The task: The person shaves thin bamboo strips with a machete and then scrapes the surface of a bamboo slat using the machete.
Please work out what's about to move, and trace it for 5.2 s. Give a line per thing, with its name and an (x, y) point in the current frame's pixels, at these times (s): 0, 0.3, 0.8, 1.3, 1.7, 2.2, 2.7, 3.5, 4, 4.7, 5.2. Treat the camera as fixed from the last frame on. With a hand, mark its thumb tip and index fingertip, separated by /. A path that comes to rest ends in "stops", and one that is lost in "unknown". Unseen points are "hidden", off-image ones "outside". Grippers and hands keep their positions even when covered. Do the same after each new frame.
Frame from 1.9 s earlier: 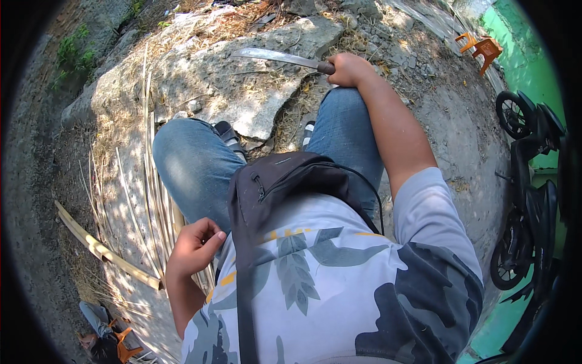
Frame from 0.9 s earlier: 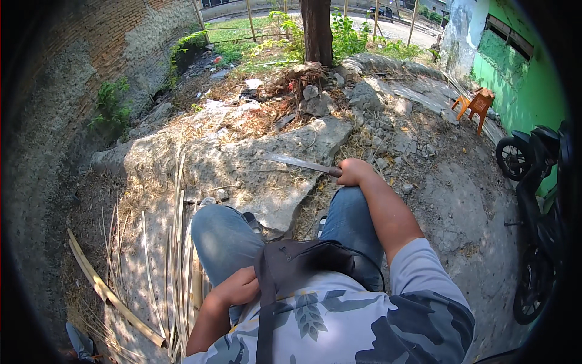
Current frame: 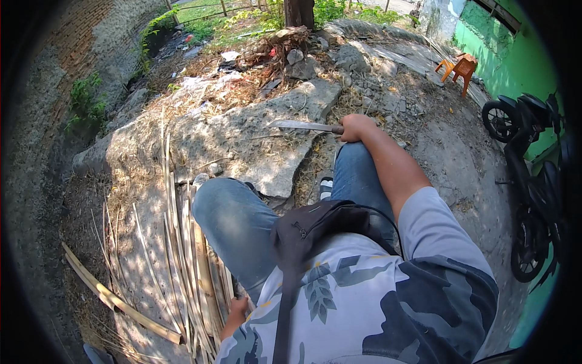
left hand: (246, 298)/(235, 298) (247, 300)/(230, 301) (240, 302)/(220, 303) (235, 303)/(216, 304) (236, 304)/(224, 304) (242, 306)/(232, 307) (235, 309)/(235, 312) (234, 306)/(226, 310) (241, 304)/(237, 306) (243, 307)/(240, 305) (249, 301)/(242, 304)

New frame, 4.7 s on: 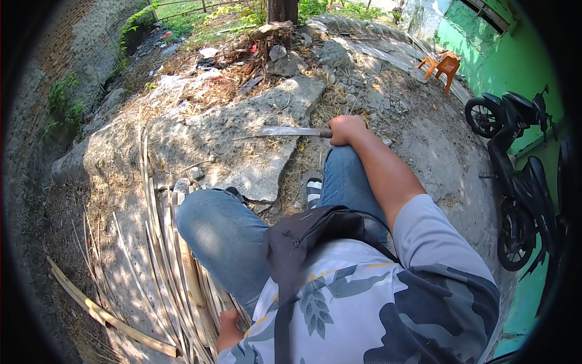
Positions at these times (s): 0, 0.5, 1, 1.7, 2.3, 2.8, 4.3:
machete with dark handle: (299, 131) (301, 131) (297, 131) (286, 111) (216, 120) (228, 153) (228, 138)
pale flat bamboo slat: hidden hidden hidden (140, 276) (206, 181) (210, 207) (213, 195)
left hand: (236, 315)/(232, 312) (241, 308)/(234, 312) (233, 301)/(228, 306) (169, 305)/(180, 309) (202, 214)/(196, 211) (211, 265)/(193, 258) (211, 246)/(201, 262)
right hand: (335, 141)/(334, 133) (337, 141)/(336, 133) (334, 140)/(334, 134) (327, 136)/(329, 127) (276, 143)/(277, 133) (284, 158)/(278, 150) (286, 153)/(281, 144)

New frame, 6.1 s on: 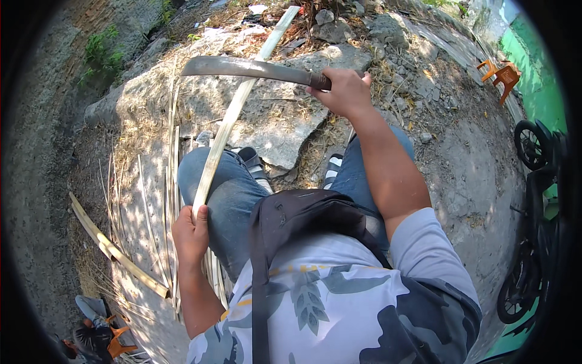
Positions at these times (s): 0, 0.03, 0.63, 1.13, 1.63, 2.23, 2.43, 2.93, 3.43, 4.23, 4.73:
machete with dark handle: (262, 70) (263, 70) (249, 69) (238, 75) (222, 135) (247, 71) (219, 131) (246, 76) (261, 55) (265, 58) (224, 135)
pale flat bamboo slat: (216, 153) (215, 153) (210, 144) (208, 139) (207, 149) (208, 144) (209, 151) (208, 143) (210, 144) (217, 142) (212, 151)
right hand: (309, 93)/(323, 86) (312, 91)/(327, 84) (305, 108)/(309, 97) (305, 105)/(306, 96) (289, 133)/(287, 125) (305, 105)/(305, 97) (286, 134)/(284, 126) (309, 107)/(308, 97) (317, 103)/(315, 94) (314, 102)/(313, 96) (293, 132)/(289, 125)

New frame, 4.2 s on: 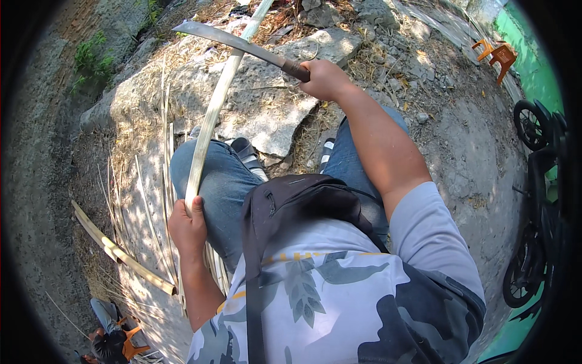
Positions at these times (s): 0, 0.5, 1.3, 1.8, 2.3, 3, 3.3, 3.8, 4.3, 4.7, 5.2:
machete with dark handle: (247, 47) (212, 127) (211, 123) (217, 94) (252, 41) (251, 41) (225, 75) (248, 40) (214, 116) (253, 41) (216, 108)
right hand: (301, 87)/(299, 81) (281, 118)/(277, 112) (281, 119)/(274, 112) (285, 110)/(283, 103) (302, 85)/(302, 76) (302, 87)/(301, 79) (290, 103)/(288, 95) (301, 85)/(300, 77) (282, 117)/(278, 110) (300, 88)/(300, 80) (286, 113)/(281, 105)

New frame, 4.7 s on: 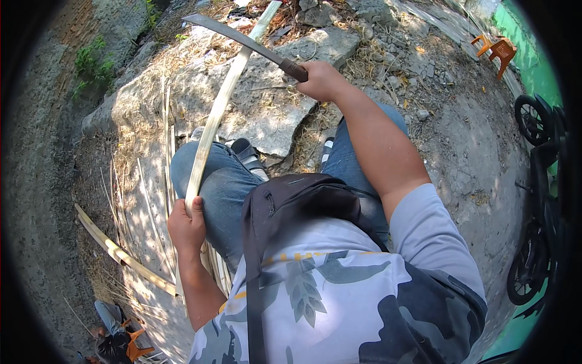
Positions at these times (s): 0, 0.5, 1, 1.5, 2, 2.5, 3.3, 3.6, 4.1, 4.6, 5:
machete with dark handle: (250, 43) (216, 109) (209, 123) (234, 65) (229, 64) (215, 107) (251, 41) (211, 116) (255, 48) (230, 72) (224, 98)
right hand: (298, 88)/(298, 80) (285, 113)/(279, 106) (277, 120)/(272, 114) (294, 97)/(292, 89) (291, 96)/(290, 89) (288, 107)/(280, 100) (297, 84)/(298, 77) (275, 120)/(276, 111) (303, 87)/(303, 79) (296, 97)/(292, 87) (288, 109)/(286, 100)

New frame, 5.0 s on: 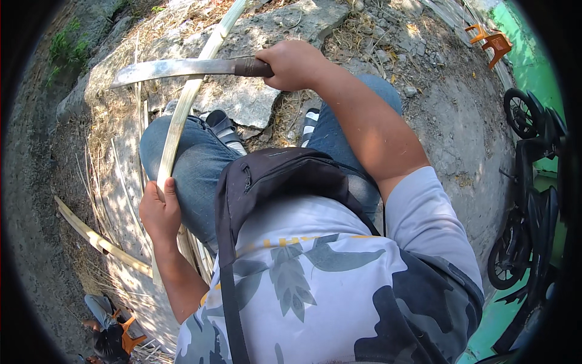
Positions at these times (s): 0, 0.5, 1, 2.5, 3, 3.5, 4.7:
machete with dark handle: (198, 66) (253, 4) (191, 75) (192, 62) (208, 41) (193, 61) (196, 59)
right hand: (269, 77)/(267, 68) (280, 47)/(285, 35) (259, 81)/(255, 71) (262, 79)/(264, 67) (273, 64)/(277, 54) (264, 70)/(267, 61) (268, 67)/(267, 60)

